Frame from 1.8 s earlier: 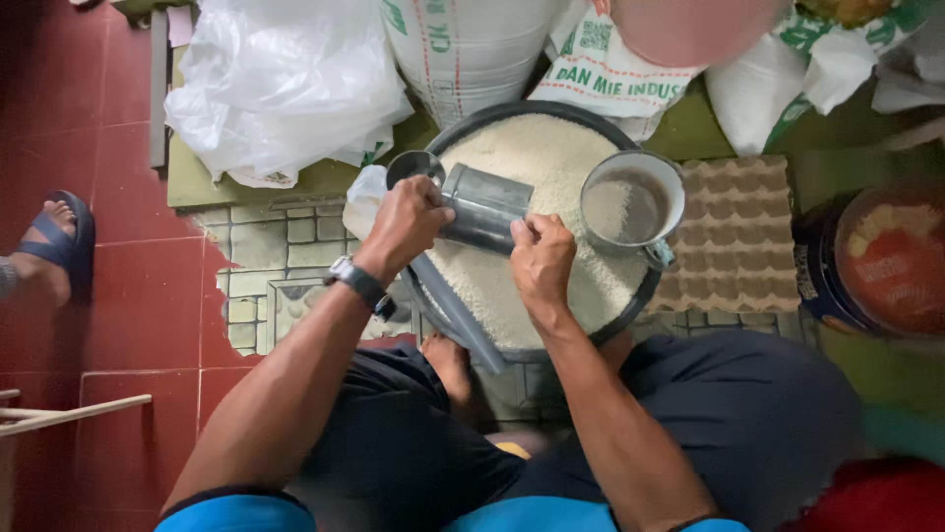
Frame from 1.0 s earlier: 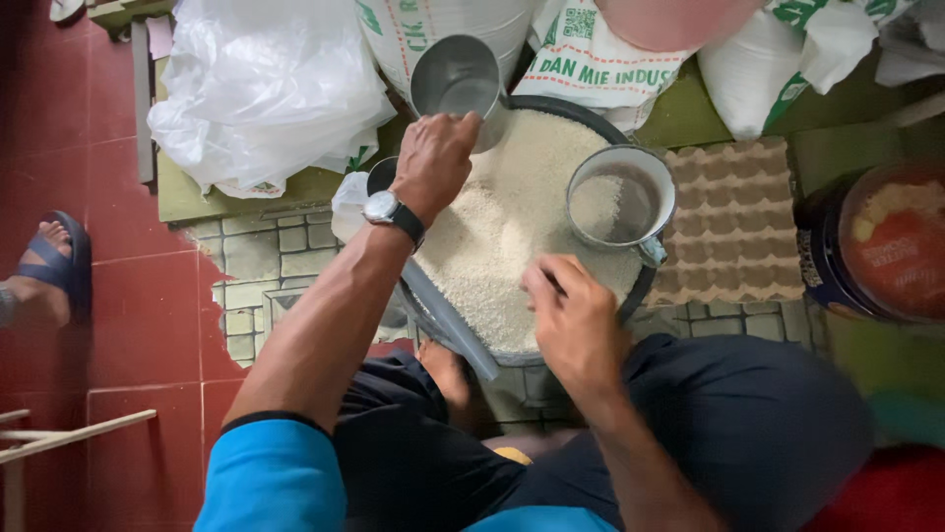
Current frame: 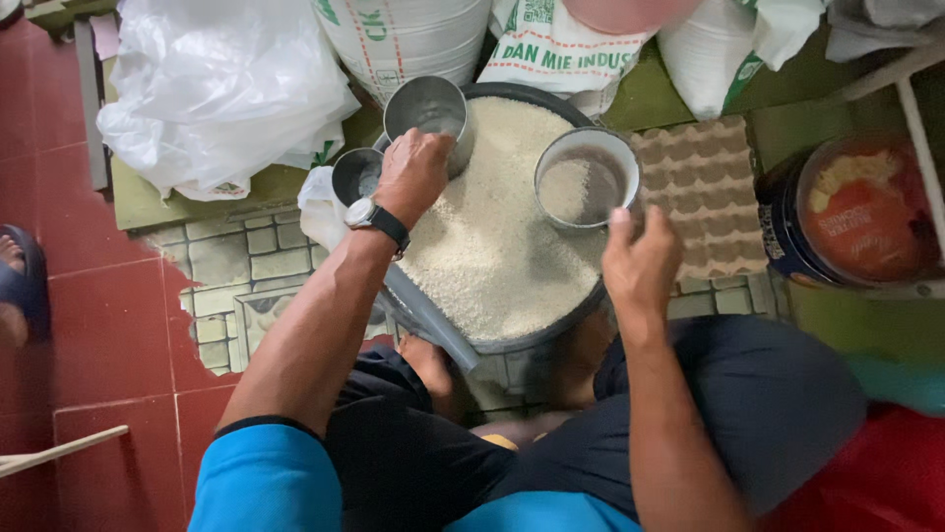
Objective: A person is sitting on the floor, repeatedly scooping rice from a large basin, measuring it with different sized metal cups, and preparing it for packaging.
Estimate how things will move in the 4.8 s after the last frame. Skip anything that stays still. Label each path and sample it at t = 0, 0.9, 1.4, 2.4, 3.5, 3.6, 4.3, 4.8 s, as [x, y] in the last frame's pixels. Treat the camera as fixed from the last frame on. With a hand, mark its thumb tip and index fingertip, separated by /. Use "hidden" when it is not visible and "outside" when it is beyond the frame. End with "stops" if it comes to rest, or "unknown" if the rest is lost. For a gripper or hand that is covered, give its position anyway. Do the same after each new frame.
short metal measuring cup: [359, 177] [359, 177] [359, 177] [363, 182] [467, 220] [468, 220] [474, 225] [469, 233]
green and white enamel mug: [588, 180] [601, 173] [522, 211] [527, 203] [571, 195] [573, 196] [556, 199] [544, 190]
left hand: [438, 155]/[444, 157] [468, 236]/[428, 219] [466, 223]/[440, 208] [343, 177]/[320, 174] [439, 231]/[443, 231] [442, 235]/[444, 230] [459, 219]/[455, 235] [372, 212]/[386, 220]
right hand: [627, 209]/[645, 211] [562, 218]/[590, 221] [494, 258]/[525, 268] [549, 216]/[597, 252] [598, 217]/[635, 269] [596, 221]/[617, 265] [569, 220]/[595, 248] [547, 213]/[580, 240]

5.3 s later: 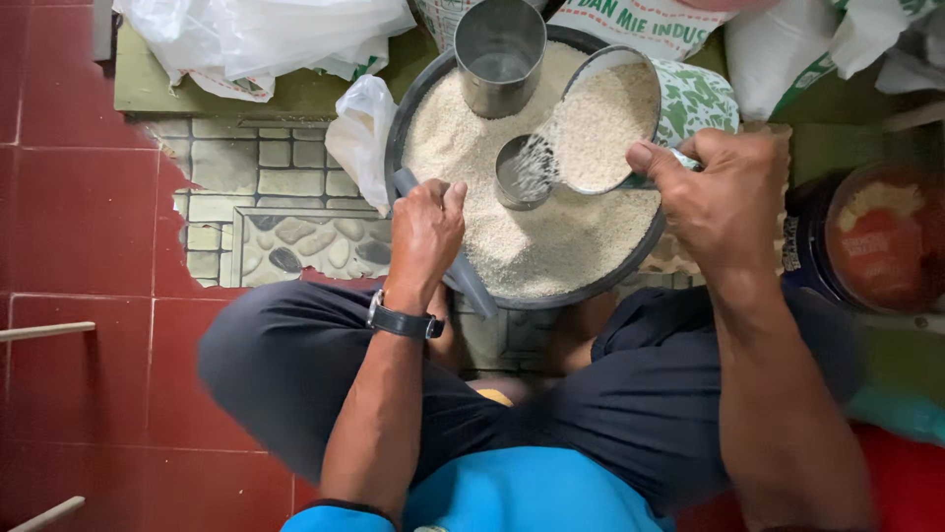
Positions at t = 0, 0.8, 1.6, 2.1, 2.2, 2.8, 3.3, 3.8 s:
green and white enamel mug: [650, 117] [670, 107] [660, 103] [655, 107] [654, 104] [664, 103] stops
left hand: [462, 185]/[448, 214] [413, 158]/[433, 173] [414, 160]/[435, 172] [411, 163]/[431, 175] [408, 165]/[428, 174] [405, 166]/[427, 179] [400, 166]/[424, 176] [403, 164]/[423, 169]
right hand: [634, 144]/[711, 191] [640, 141]/[709, 195] [623, 140]/[688, 189] [619, 143]/[687, 193] [612, 143]/[681, 186] [606, 133]/[669, 184] [610, 138]/[673, 181] [605, 143]/[663, 178]

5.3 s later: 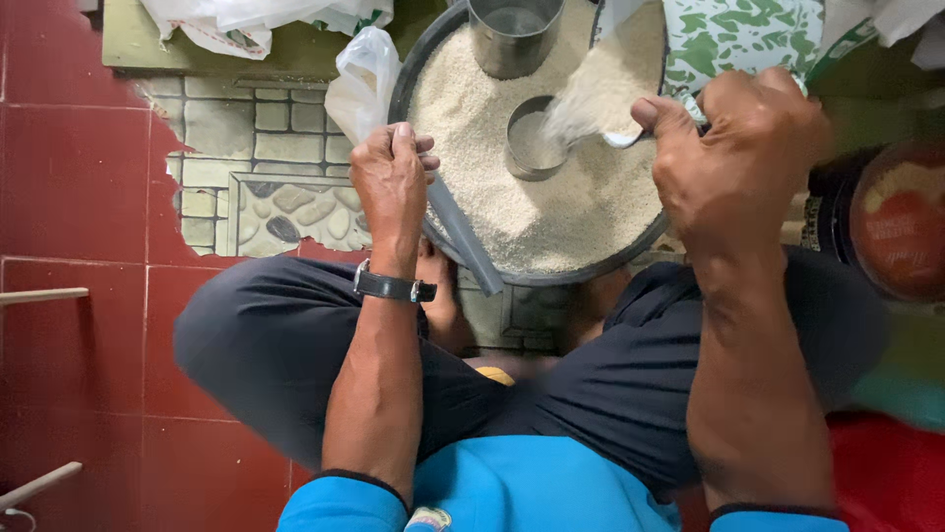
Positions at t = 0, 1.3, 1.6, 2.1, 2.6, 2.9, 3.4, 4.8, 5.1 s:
green and white enamel mug: [706, 49] [699, 43] [703, 41] [696, 37] [693, 33] [698, 27] [721, 17] [694, 15] [688, 12]
left hand: [401, 127]/[427, 138] [404, 63]/[388, 107] [375, 117]/[374, 136] [420, 131]/[393, 132] [399, 129]/[367, 141] [395, 132]/[368, 136] [390, 129]/[360, 137] [389, 125]/[357, 137] [385, 124]/[357, 138]
right hand: [641, 95]/[718, 148] [625, 101]/[700, 142] [633, 99]/[711, 153] [638, 100]/[708, 146] [617, 99]/[706, 149] [627, 103]/[707, 143] [639, 96]/[724, 145] [613, 104]/[697, 152] [612, 101]/[695, 150]

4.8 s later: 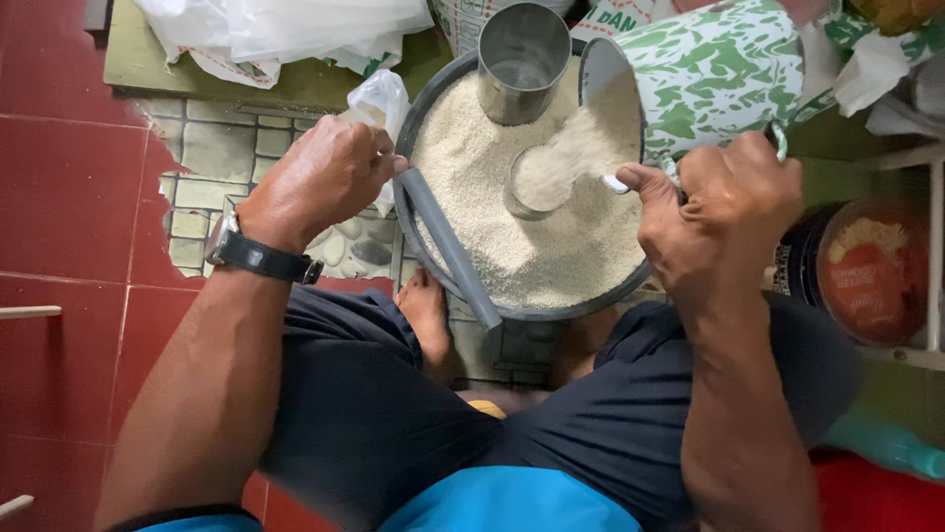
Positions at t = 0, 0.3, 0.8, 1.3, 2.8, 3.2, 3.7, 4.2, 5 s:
green and white enamel mug: [690, 89] [685, 86] [717, 87] [673, 154] [667, 166] stops
gray plastic pipe: [450, 248] [450, 248] [450, 248] [450, 248] [494, 228] [527, 206] [543, 192] [562, 181] [593, 167]
left hand: [404, 165]/[372, 174] [401, 164]/[372, 176] [406, 167]/[374, 175] [416, 166]/[405, 171] [459, 148]/[448, 157] [491, 136]/[486, 142] [506, 125]/[497, 135] [523, 114]/[516, 129] [559, 106]/[545, 126]
right hand: [617, 160]/[693, 209] [616, 158]/[692, 207] [648, 149]/[711, 200] [712, 154]/[708, 179] [525, 298]/[522, 270] [545, 276]/[551, 256] [555, 262]/[562, 244] [570, 255]/[579, 231] [590, 251]/[602, 227]

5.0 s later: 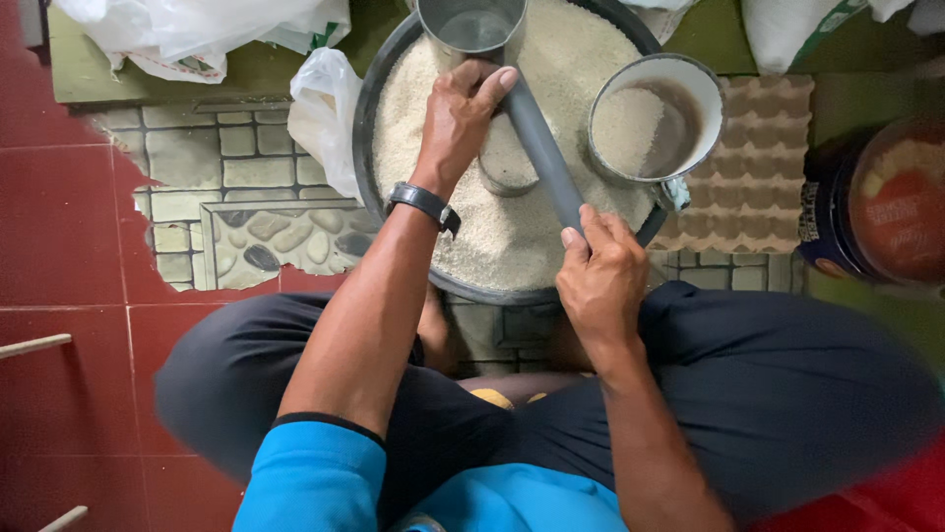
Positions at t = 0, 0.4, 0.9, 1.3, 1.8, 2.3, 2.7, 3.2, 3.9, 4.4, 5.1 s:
tall metal measuring cup: [472, 25] [472, 25] [472, 25] [472, 25] [472, 25] [476, 20] [480, 46] [472, 56] stops
short metal measuring cup: [511, 154] [511, 154] [511, 154] [511, 154] [511, 154] [517, 155] [545, 150] [634, 122] [553, 149] [547, 126] outside
gray plastic pipe: [545, 155] [550, 163] [429, 218] [403, 222] [400, 244] stops
left hand: [515, 71]/[505, 95] [529, 77]/[515, 69] [426, 135]/[393, 112] [373, 172]/[375, 168] [375, 128]/[365, 133] [423, 41]/[428, 21] [432, 57]/[436, 51] [483, 95]/[484, 102] [507, 108]/[539, 106] [499, 97]/[522, 89] [457, 172]/[472, 179]
right hand: [573, 233]/[584, 205] [583, 237]/[592, 215] [472, 265]/[470, 243] [429, 280]/[438, 262] [479, 197]/[568, 153] [483, 165]/[552, 127] [496, 165]/[594, 119] [573, 153]/[694, 75] [566, 193]/[607, 142] [587, 141]/[566, 162] outside

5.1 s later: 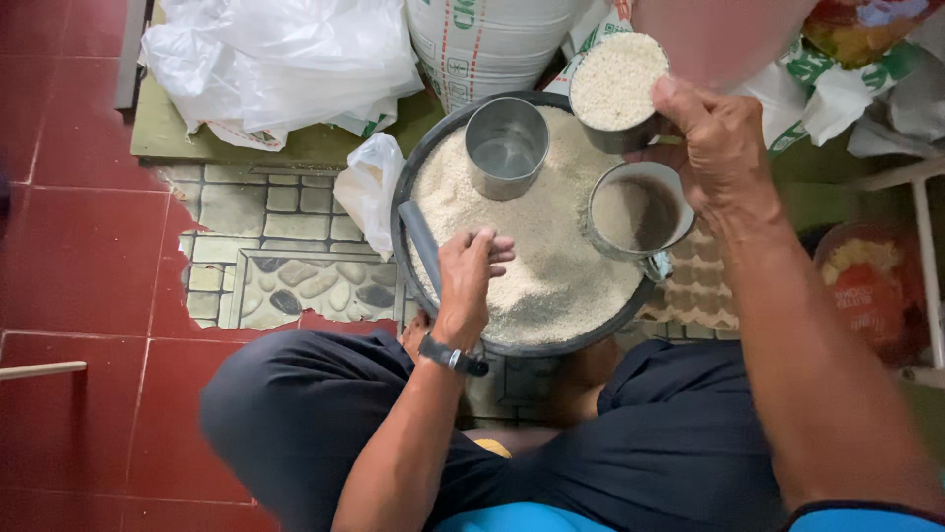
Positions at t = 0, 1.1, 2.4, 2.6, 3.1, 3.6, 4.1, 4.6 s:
short metal measuring cup: [620, 90] [585, 76] [592, 58] [590, 56] [583, 59] [588, 55] [585, 61] [582, 62]
left hand: [488, 230]/[498, 237] [427, 257]/[433, 248] [418, 264]/[418, 252] [417, 265]/[418, 252] [419, 266]/[418, 254] [414, 267]/[415, 254] [406, 270]/[399, 262] [408, 262]/[397, 264]
right hand: [652, 88]/[637, 92] [607, 67]/[614, 52] [608, 42]/[621, 71] [608, 39]/[618, 59] [601, 44]/[655, 80] [594, 42]/[622, 70] [588, 46]/[622, 69] [587, 47]/[642, 79]

